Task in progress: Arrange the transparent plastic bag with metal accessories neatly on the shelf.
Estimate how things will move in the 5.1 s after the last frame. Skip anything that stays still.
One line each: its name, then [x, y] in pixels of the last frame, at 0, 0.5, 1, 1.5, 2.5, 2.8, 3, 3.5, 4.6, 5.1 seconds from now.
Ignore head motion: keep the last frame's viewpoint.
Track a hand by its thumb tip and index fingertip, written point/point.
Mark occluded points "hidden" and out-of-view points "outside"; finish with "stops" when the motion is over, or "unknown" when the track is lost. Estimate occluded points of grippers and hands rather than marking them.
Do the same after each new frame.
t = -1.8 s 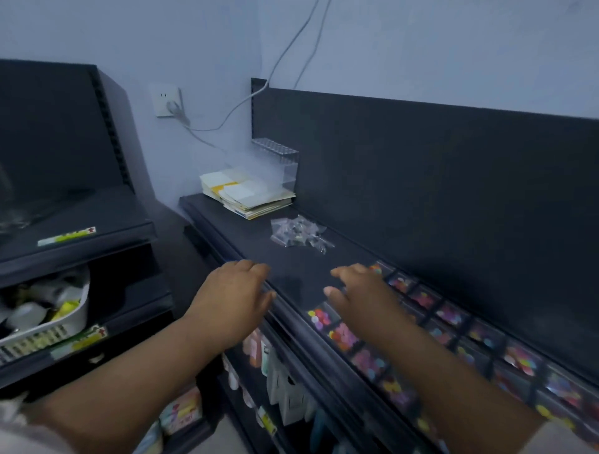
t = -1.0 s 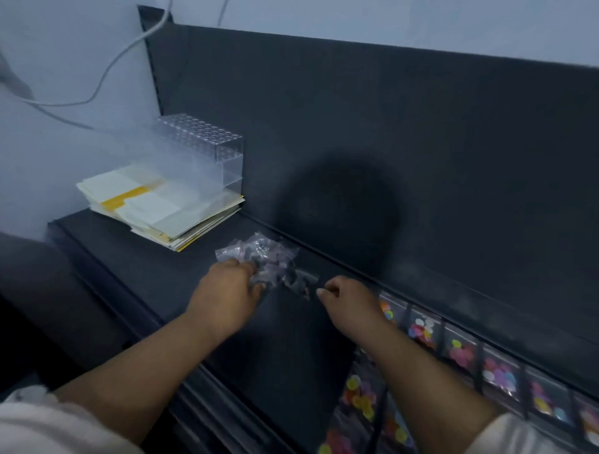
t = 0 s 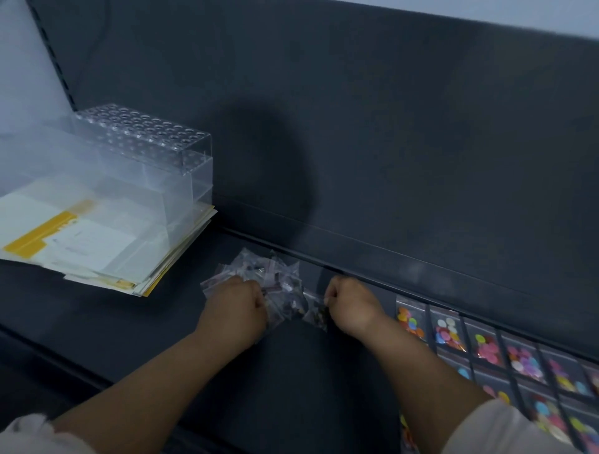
small clear bag of metal accessories: [271, 304] [276, 288] [313, 292] [568, 439] hidden outside outside outside outside outside
small clear bag of metal accessories: [314, 311] [308, 315] [360, 316] outside hidden hidden hidden outside outside outside
left hand: [259, 302]/[259, 310] [262, 291]/[264, 296] [313, 290]/[308, 283] outside unknown
right hand: [336, 299]/[327, 302] [318, 317]/[323, 310] [359, 322]/[368, 315] outside unknown

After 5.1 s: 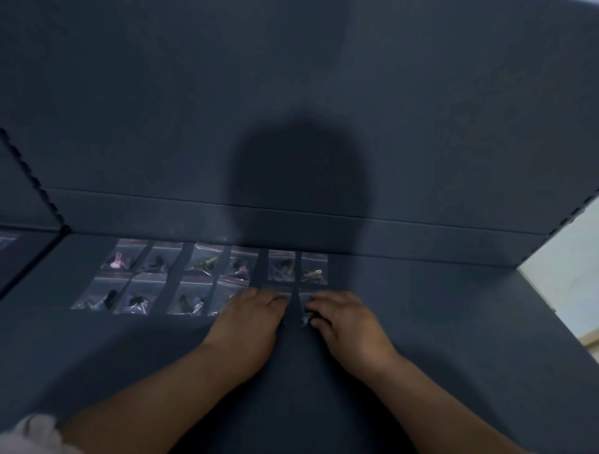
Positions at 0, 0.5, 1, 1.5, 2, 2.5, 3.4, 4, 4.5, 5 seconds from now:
small clear bag of metal accessories: [284, 303] [281, 299] [265, 303] stops
left hand: [267, 332]/[283, 309] [270, 322]/[283, 306] [253, 318]/[259, 303] [94, 331]/[90, 303] outside unknown
right hand: [312, 317]/[303, 305] [310, 316]/[301, 300] [295, 307]/[288, 292] [153, 321]/[157, 295] outside unknown

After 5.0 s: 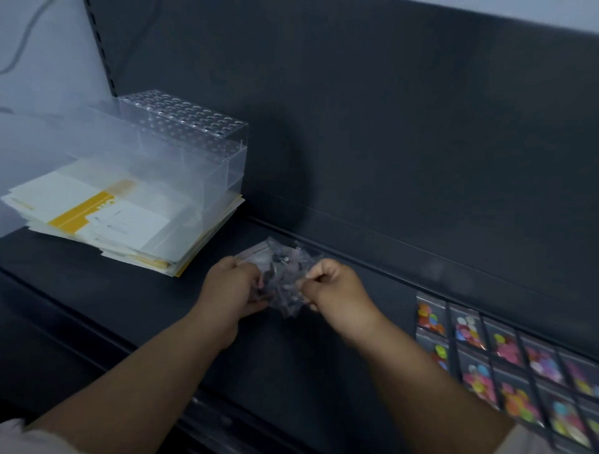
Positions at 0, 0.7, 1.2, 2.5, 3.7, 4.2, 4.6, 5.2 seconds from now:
small clear bag of metal accessories: [256, 262] [573, 432] hidden outside outside outside outside outside
small clear bag of metal accessories: [304, 281] outside hidden outside outside outside outside hidden
left hand: [261, 280]/[261, 268] outside/[559, 431] unknown
right hand: [296, 283]/[306, 282] outside unknown

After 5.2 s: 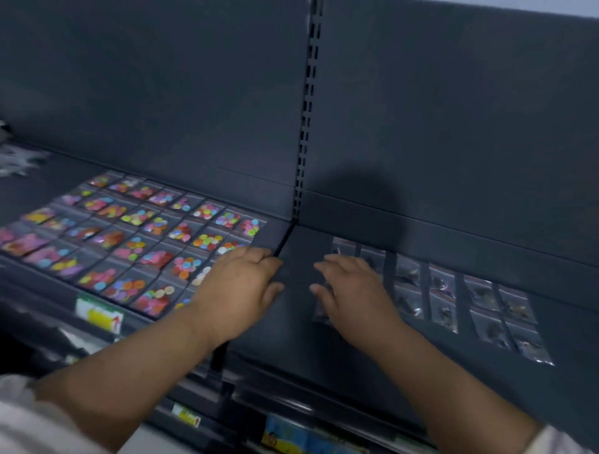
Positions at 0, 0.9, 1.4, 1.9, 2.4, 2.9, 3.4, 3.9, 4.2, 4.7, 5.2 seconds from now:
small clear bag of metal accessories: hidden hidden hidden hidden hidden outside outside [3, 135] [18, 193] [45, 354] [228, 412]
small clear bag of metal accessories: hidden hidden hidden hidden hidden [28, 152] [11, 129] [33, 146] [41, 201] [31, 411] outside
left hand: [279, 288]/[270, 273] outside outside outside outside outside outside [16, 126]/[10, 128] [38, 178]/[33, 179] [83, 320]/[63, 329] [263, 382]/[244, 394]
right hand: [311, 283]/[313, 259] outside outside outside [5, 147]/[21, 141] [27, 150]/[30, 153] [20, 128]/[3, 127] [29, 148]/[32, 145] [48, 201]/[36, 198] [52, 397]/[26, 402] outside

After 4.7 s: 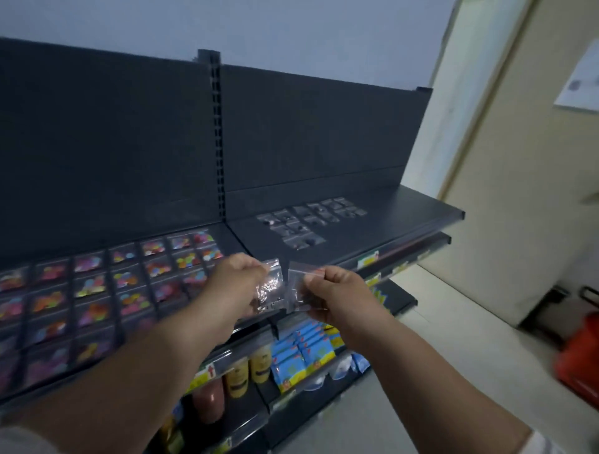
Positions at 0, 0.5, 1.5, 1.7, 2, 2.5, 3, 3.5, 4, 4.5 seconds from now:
small clear bag of metal accessories: [270, 285] [337, 254] [334, 221] [339, 223] [342, 220] [336, 228] [335, 228] stops
small clear bag of metal accessories: [301, 286] [370, 261] [349, 215] [352, 216] [355, 215] [353, 216] [348, 217] [350, 215] [352, 213] [354, 212]
left hand: [265, 265]/[267, 270] [335, 239]/[337, 243] [325, 215]/[331, 216] [329, 217]/[333, 217] [332, 215]/[328, 207] [334, 244]/[337, 239] [330, 232]/[330, 230] [330, 232]/[329, 232] [325, 223]/[313, 223] [285, 249]/[264, 240]
right hand: [303, 276]/[299, 282] [372, 256]/[369, 260] [345, 215]/[348, 214] [344, 218]/[346, 216] [348, 213]/[341, 207] [347, 226]/[339, 227] [346, 230]/[343, 233] [345, 222]/[340, 228] [331, 220]/[320, 216] [295, 235]/[275, 225]

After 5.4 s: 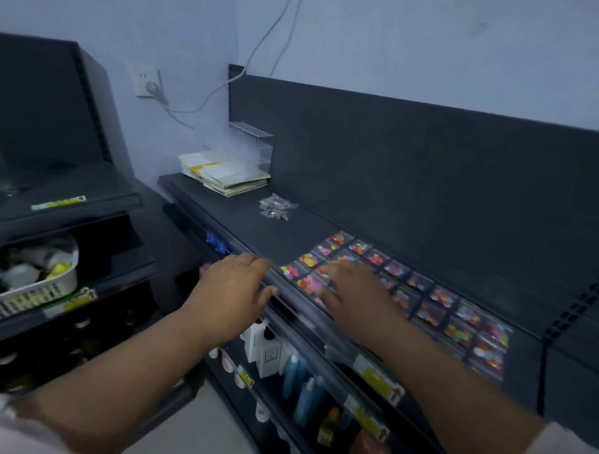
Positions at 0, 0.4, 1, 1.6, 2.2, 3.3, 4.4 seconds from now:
small clear bag with metal and yellow pieces: [270, 214] [270, 214] [270, 214] [272, 213] [285, 203] [433, 363] outside
small clear bag of metal accessories: [282, 215] [282, 215] [282, 215] [280, 215] [301, 206] [468, 381] hidden
left hand: [279, 282]/[275, 255] [271, 226]/[263, 210] [268, 201]/[263, 203] [272, 212]/[265, 212] [286, 206]/[287, 198] [447, 361]/[434, 358] outside
right hand: [316, 284]/[319, 267] [303, 230]/[306, 219] [296, 209]/[298, 216] [282, 215]/[288, 217] [300, 211]/[303, 206] [459, 382]/[466, 390] unknown

